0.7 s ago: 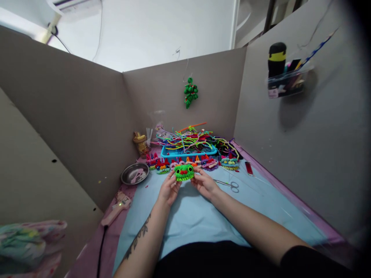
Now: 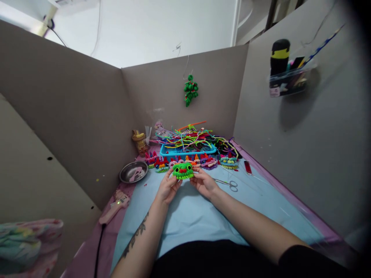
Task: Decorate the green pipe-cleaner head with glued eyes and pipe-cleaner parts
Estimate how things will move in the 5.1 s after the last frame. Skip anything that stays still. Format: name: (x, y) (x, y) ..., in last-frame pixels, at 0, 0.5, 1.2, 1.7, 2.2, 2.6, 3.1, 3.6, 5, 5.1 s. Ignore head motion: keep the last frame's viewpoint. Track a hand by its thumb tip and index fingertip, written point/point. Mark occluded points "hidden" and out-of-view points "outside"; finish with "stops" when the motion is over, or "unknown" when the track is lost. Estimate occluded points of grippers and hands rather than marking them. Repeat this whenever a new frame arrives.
left hand: (178, 177)/(173, 167) (177, 177)/(171, 166) (176, 176)/(171, 168) (178, 178)/(173, 168) (179, 180)/(175, 167) (179, 178)/(174, 166) (176, 175)/(174, 168) (182, 181)/(176, 167) (167, 170)/(179, 169) (167, 170)/(180, 169)

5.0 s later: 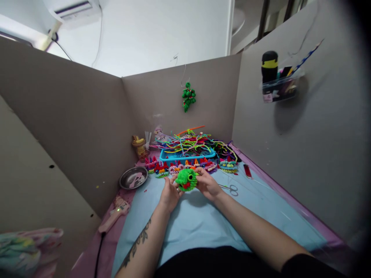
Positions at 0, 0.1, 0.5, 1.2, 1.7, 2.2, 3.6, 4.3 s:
green pipe-cleaner head: (187, 179) (187, 182) (186, 190) (188, 191) (187, 190) (185, 186) (185, 190) (187, 197)
left hand: (167, 175)/(179, 174) (167, 175)/(180, 174) (176, 178)/(181, 177) (181, 184)/(184, 185) (182, 184)/(183, 187) (182, 187)/(185, 188) (183, 188)/(186, 191) (184, 191)/(188, 194)
right hand: (196, 177)/(197, 172) (195, 180)/(195, 174) (189, 185)/(191, 182) (189, 186)/(190, 184) (191, 185)/(189, 185) (191, 183)/(191, 186) (190, 188)/(190, 187) (190, 192)/(189, 193)

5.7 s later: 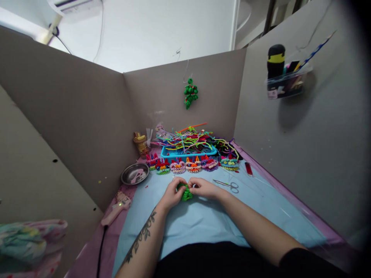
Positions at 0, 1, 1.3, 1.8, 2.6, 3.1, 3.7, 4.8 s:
green pipe-cleaner head: (186, 192) (186, 191) (187, 190) (187, 191) (185, 179) (182, 174) (182, 173) (184, 175)
left hand: (184, 187)/(187, 186) (183, 185)/(184, 184) (183, 186)/(184, 184) (184, 184)/(183, 178) (174, 173)/(183, 175) (176, 177)/(173, 166) (177, 181)/(173, 167) (181, 182)/(177, 170)
right hand: (190, 192)/(190, 191) (191, 186)/(188, 189) (192, 186)/(188, 189) (190, 185)/(189, 188) (190, 174)/(189, 175) (191, 175)/(190, 172) (190, 178)/(190, 169) (191, 179)/(191, 169)

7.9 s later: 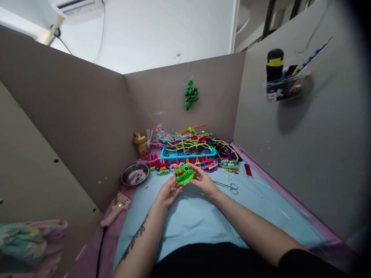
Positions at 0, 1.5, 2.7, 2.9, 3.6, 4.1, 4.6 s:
left hand: (177, 177)/(177, 175) (178, 182)/(179, 173) (174, 177)/(178, 172) (173, 176)/(177, 173) (176, 177)/(179, 173) (178, 180)/(174, 168) (183, 184)/(178, 171)

